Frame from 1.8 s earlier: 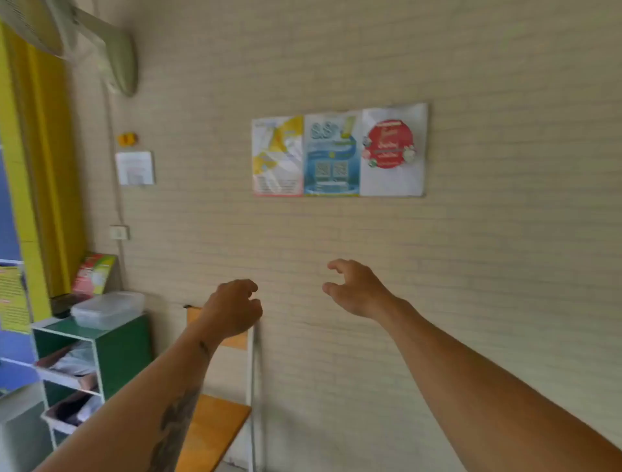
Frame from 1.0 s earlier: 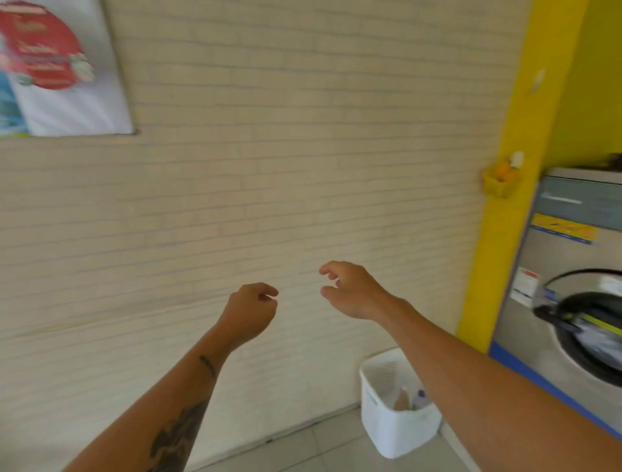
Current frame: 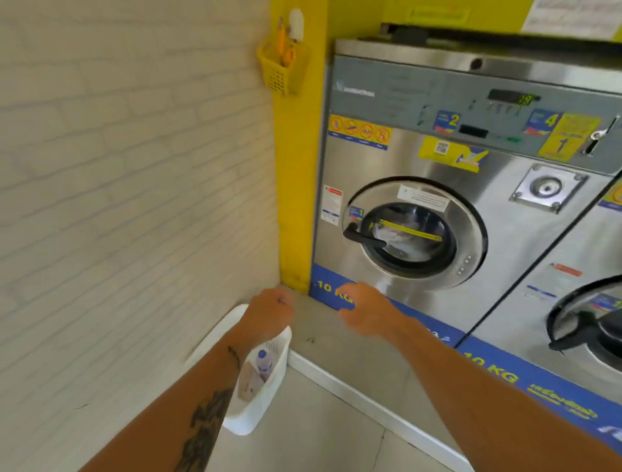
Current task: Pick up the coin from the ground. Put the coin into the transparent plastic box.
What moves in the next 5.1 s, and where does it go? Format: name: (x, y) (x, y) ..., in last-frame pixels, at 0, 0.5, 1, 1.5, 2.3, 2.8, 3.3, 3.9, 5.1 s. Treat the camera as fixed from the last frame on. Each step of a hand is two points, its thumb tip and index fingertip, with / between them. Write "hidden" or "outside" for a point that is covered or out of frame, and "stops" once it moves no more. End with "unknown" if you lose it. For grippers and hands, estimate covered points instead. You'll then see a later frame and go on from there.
left hand: (283, 310)/(289, 308) (318, 299)/(323, 298) (316, 334)/(313, 326) (312, 346)/(312, 336) (313, 330)/(318, 326) (309, 288)/(311, 286) (273, 309)/(276, 311) unknown
right hand: (342, 313)/(339, 289) (352, 305)/(350, 291) (330, 329)/(330, 317) (326, 344)/(326, 329) (328, 325)/(327, 315) (333, 282)/(329, 276) (310, 284)/(297, 275) outside unknown

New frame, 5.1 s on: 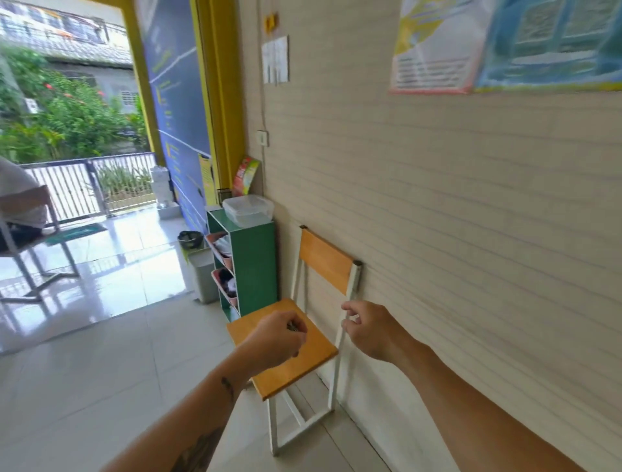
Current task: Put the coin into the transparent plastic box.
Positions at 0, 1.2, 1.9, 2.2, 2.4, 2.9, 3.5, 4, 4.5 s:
small metal keys on a ring: (293, 326) (177, 182) (200, 181) (209, 190) (214, 196) (218, 198) hidden hidden hidden
left hand: (296, 330)/(302, 330) (187, 197)/(190, 198) (210, 196)/(213, 196) (216, 204)/(222, 203) (219, 209)/(226, 209) (226, 210)/(233, 208) (223, 208)/(228, 209) (227, 209)/(230, 209) (229, 210)/(229, 210)
right hand: (340, 315)/(338, 300) (214, 192)/(221, 189) (224, 197)/(232, 195) (225, 202)/(233, 199) (223, 203)/(233, 198) (224, 203)/(234, 198) stops

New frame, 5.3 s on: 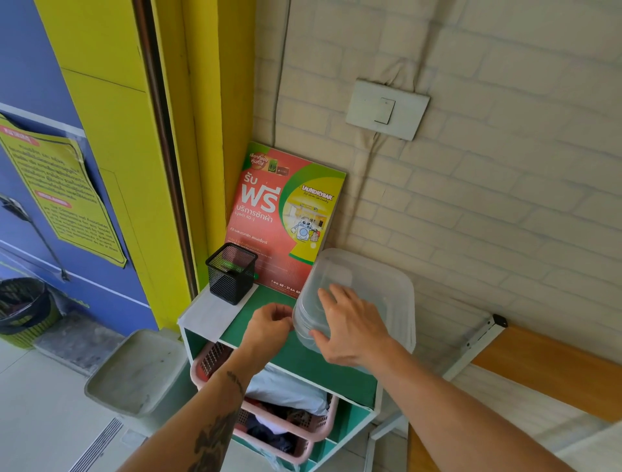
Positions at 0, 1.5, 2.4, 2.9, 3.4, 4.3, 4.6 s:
transparent plastic box lid: (357, 298) (458, 339) outside outside outside stops
left hand: (289, 321)/(295, 317) (435, 345)/(415, 299) outside/(455, 460) outside/(442, 469) outside/(480, 459) (361, 346)/(377, 339) (288, 314)/(302, 301)
right hand: (312, 329)/(322, 286) (497, 369)/(514, 341) outside outside outside (439, 356)/(445, 322) (404, 326)/(413, 303)

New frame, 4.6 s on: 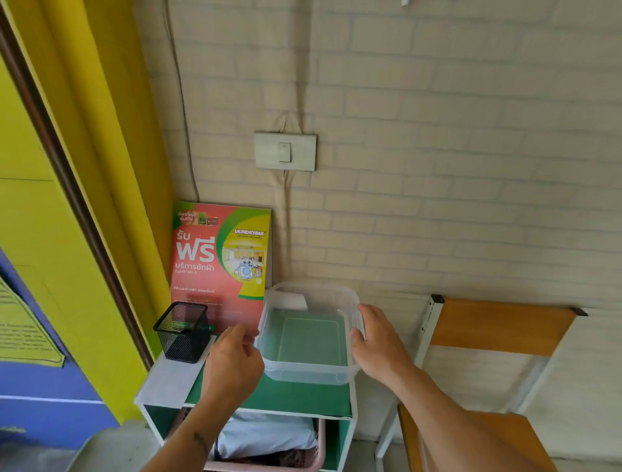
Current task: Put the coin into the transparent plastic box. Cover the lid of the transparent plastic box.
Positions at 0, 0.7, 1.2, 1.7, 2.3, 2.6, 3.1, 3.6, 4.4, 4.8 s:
small metal keys on a ring: (247, 365) (246, 361) (246, 344) (276, 300) (321, 344) stops
transparent plastic box lid: (461, 468) (461, 468) (461, 468) (461, 468) (461, 468) (461, 468) (461, 468) (461, 468) outside (491, 471)
left hand: (247, 350)/(258, 334) (229, 377)/(240, 359) (233, 348)/(241, 346) (271, 300)/(280, 296) (307, 327)/(315, 317) (304, 317)/(316, 311) (375, 326)/(391, 324) (471, 432)/(484, 430) outside/(435, 451) outside/(452, 441)
right hand: (354, 327)/(358, 304) (352, 336)/(349, 309) (352, 339)/(349, 313) (352, 341)/(351, 313) (349, 346)/(351, 311) (347, 337)/(349, 310) (437, 357)/(440, 335) (540, 467)/(528, 441) outside/(498, 466) outside/(516, 468)

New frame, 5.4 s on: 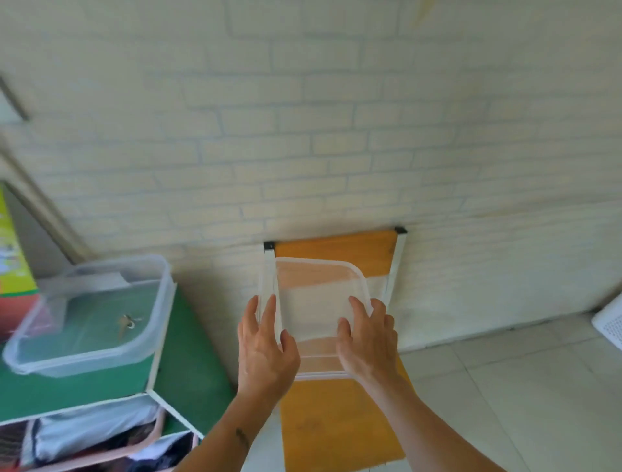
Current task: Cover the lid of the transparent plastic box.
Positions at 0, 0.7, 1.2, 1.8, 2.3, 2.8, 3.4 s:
transparent plastic box lid: (316, 316) (120, 292) (84, 304) (91, 308) (97, 307) stops
left hand: (284, 330)/(272, 295) (67, 304)/(58, 270) (34, 318)/(38, 290) (48, 314)/(51, 287) (65, 297)/(83, 269) (72, 299)/(90, 270) (82, 300)/(88, 271)
right hand: (344, 316)/(353, 296) (138, 288)/(165, 267) (104, 303)/(129, 290) (114, 303)/(136, 281) (109, 292)/(132, 260) (110, 298)/(136, 263) (107, 299)/(133, 264)

